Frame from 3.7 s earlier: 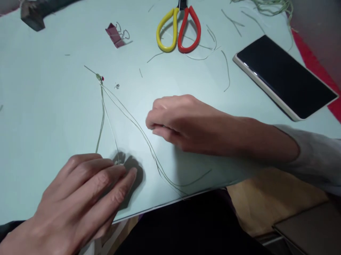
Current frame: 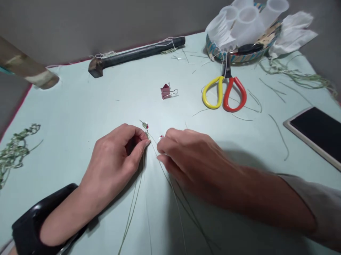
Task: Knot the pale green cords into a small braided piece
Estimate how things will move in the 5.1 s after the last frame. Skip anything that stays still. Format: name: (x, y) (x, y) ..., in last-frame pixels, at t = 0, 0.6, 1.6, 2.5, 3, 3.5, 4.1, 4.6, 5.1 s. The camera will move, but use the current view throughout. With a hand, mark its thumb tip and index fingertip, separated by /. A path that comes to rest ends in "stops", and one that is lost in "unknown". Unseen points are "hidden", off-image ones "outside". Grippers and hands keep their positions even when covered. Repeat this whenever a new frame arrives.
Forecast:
right hand: (165, 155)/(166, 160) (169, 162)/(168, 176) (168, 149)/(166, 157) (165, 146)/(155, 155) (154, 149)/(154, 156) (157, 145)/(155, 152) (153, 152)/(153, 161) (160, 154)/(158, 157) (159, 150)/(157, 152)

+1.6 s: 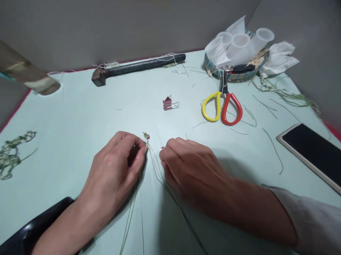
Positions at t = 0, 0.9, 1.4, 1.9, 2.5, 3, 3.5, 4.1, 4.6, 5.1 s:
pale green cords with knotted end: (149, 148) (146, 149) (148, 150) (147, 150) (147, 150) (148, 149) (149, 150) (151, 156) (149, 150) (149, 150)
right hand: (169, 160)/(167, 169) (168, 159)/(157, 167) (156, 160)/(156, 168) (159, 156)/(156, 163) (155, 163)/(154, 173) (162, 166)/(159, 168) (161, 162)/(159, 164) outside (221, 212)/(203, 191) outside/(169, 250)

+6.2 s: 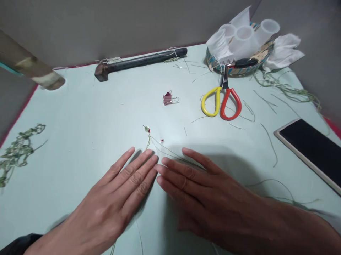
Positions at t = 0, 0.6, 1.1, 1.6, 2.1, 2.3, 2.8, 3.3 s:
right hand: (178, 218)/(159, 181) (190, 196)/(162, 176) (167, 137)/(164, 146) (163, 139)/(161, 148) (166, 130)/(156, 131) (166, 128)/(154, 133) (165, 130)/(153, 134) (156, 192)/(140, 184)

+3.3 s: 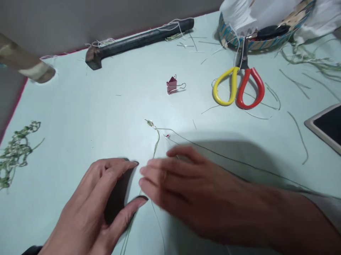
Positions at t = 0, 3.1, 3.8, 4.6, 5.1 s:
pale green cords with knotted end: (158, 137) (152, 135) (150, 133) (150, 133) (153, 133)
left hand: (137, 194)/(136, 168) (138, 163)/(145, 142) (145, 129)/(148, 139) (141, 136)/(143, 147) (151, 130)/(147, 144)
right hand: (163, 196)/(145, 186) (160, 126)/(159, 136) (159, 132)/(160, 141) (168, 132)/(167, 144) (165, 130)/(165, 140)

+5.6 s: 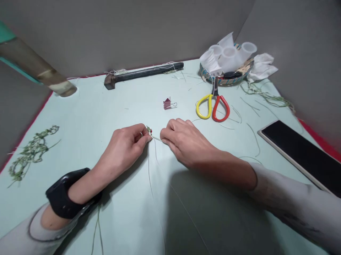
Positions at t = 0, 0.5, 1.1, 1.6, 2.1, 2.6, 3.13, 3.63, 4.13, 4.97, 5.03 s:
pale green cords with knotted end: (152, 138) (153, 139) (152, 141) (154, 144) (155, 148) (156, 151) (150, 154) stops
left hand: (150, 135)/(146, 143) (152, 138)/(147, 136) (136, 153)/(132, 163) (144, 160)/(136, 175) (149, 151)/(156, 157) (157, 152)/(155, 155) (155, 150)/(154, 151) (154, 152)/(154, 148) (153, 152)/(151, 154) (151, 153)/(155, 147) (150, 153)/(154, 147)
right hand: (167, 137)/(164, 143) (170, 142)/(168, 151) (174, 145)/(175, 156) (173, 148)/(175, 157) (169, 152)/(171, 160) (169, 157)/(170, 166) (147, 169)/(150, 171) (165, 158)/(155, 150) (216, 126)/(212, 131) (158, 149)/(147, 151) (157, 151)/(146, 147)

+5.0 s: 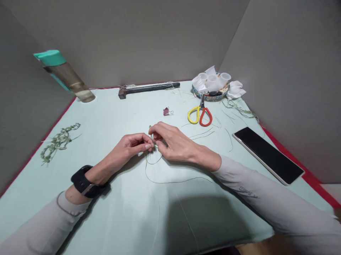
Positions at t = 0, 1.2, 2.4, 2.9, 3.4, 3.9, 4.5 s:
right hand: (158, 142)/(149, 139) (157, 142)/(161, 150) (154, 143)/(154, 147) (149, 143)/(155, 143) (150, 148)/(149, 141) (150, 148)/(150, 142) (158, 146)/(157, 150)

